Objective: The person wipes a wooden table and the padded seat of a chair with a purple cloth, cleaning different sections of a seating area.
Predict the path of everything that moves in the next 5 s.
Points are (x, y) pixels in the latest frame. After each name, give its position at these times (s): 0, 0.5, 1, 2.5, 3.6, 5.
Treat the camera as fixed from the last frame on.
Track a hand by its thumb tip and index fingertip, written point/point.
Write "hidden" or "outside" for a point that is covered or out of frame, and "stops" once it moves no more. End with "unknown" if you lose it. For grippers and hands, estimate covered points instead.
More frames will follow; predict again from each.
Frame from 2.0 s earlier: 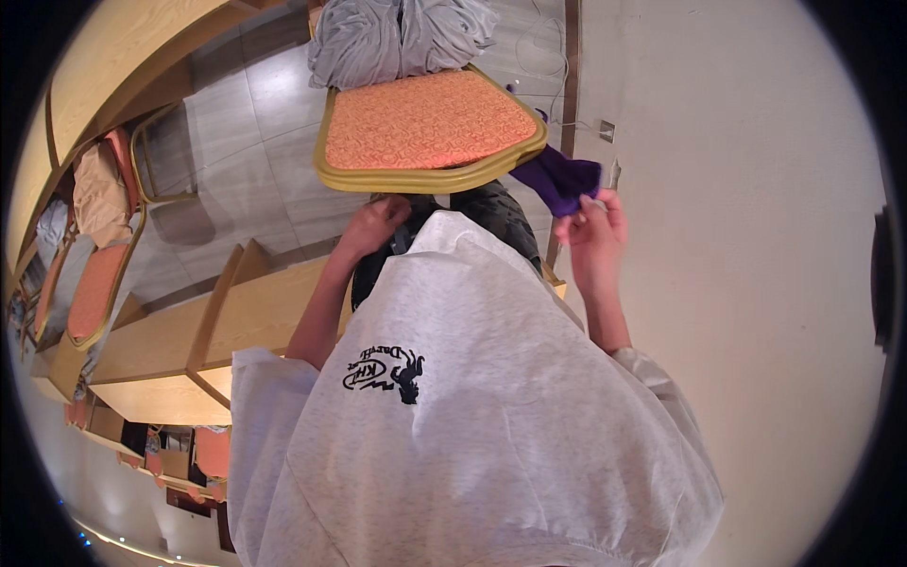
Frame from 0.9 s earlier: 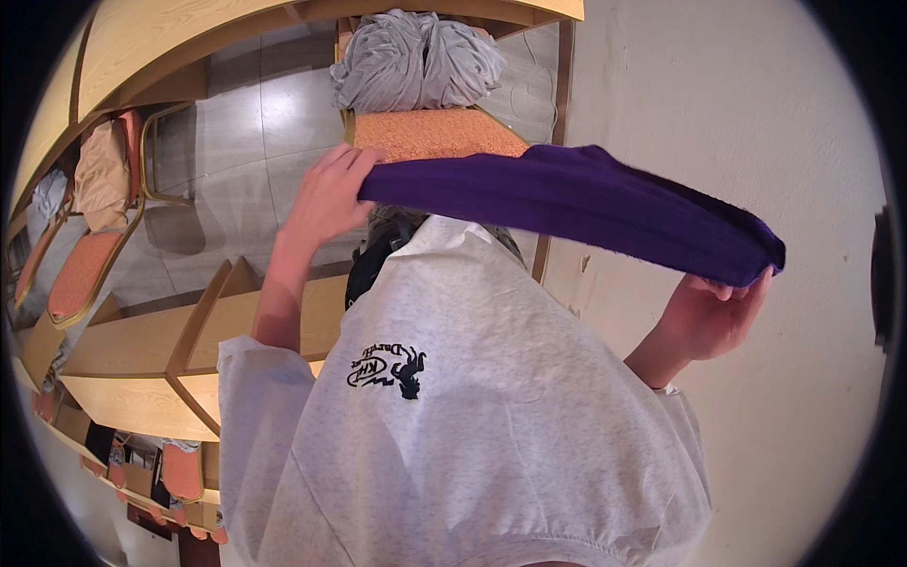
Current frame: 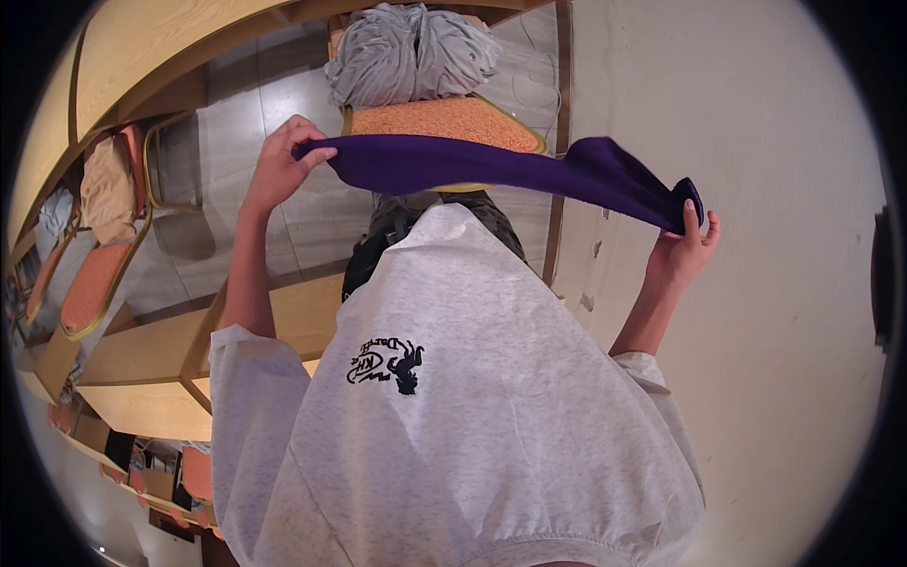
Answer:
purple cloth: (503, 167) (498, 157) (518, 168) (426, 150) (442, 183) (441, 139)
left hand: (328, 153)/(322, 142) (391, 180)/(391, 159) (384, 168)/(383, 144) (315, 145)/(321, 144) (358, 124)/(355, 126) (331, 175)/(325, 173)
right hand: (688, 202)/(706, 207) (683, 204)/(707, 211) (678, 204)/(701, 206) (509, 135)/(498, 137) (531, 167)/(560, 171) (536, 142)/(535, 140)

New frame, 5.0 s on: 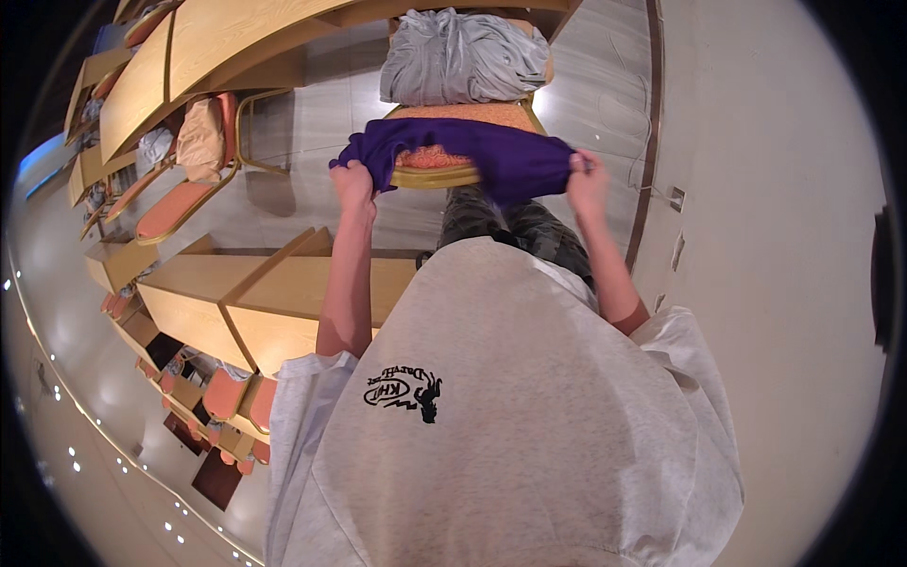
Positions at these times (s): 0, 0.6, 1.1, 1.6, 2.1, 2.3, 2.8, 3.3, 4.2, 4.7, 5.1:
purple cloth: (461, 142) (441, 150) (453, 164) (455, 164) (449, 162) (451, 166) (465, 190) (457, 188) (453, 158) (609, 154) (676, 88)
left hand: (353, 162)/(353, 161) (377, 165)/(354, 170) (374, 167)/(355, 168) (389, 163)/(367, 174) (383, 159)/(354, 169) (390, 167)/(356, 179) (397, 194)/(358, 206) (377, 199)/(349, 210) (408, 194)/(382, 186) (412, 183)/(410, 144) (512, 110)/(505, 104)
right hand: (570, 156)/(574, 155) (536, 133)/(537, 138) (559, 194)/(559, 194) (563, 178)/(566, 171) (541, 153)/(551, 153) (549, 147)/(549, 148) (526, 127)/(530, 133) (516, 120)/(516, 121) (545, 184)/(564, 135) (745, 137)/(762, 115) (787, 105)/(791, 110)

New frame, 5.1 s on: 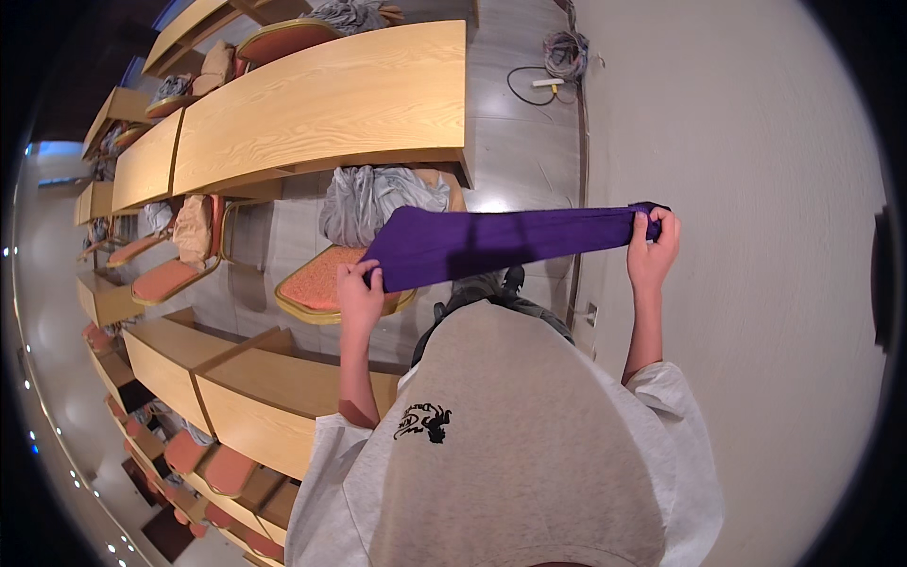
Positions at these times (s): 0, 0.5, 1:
purple cloth: (499, 238) (507, 129) (529, 74)
left hand: (374, 271)/(373, 265) (416, 213)/(413, 220) (456, 164)/(458, 166)
right hand: (641, 212)/(648, 215) (628, 83)/(631, 90) outside/(602, 3)

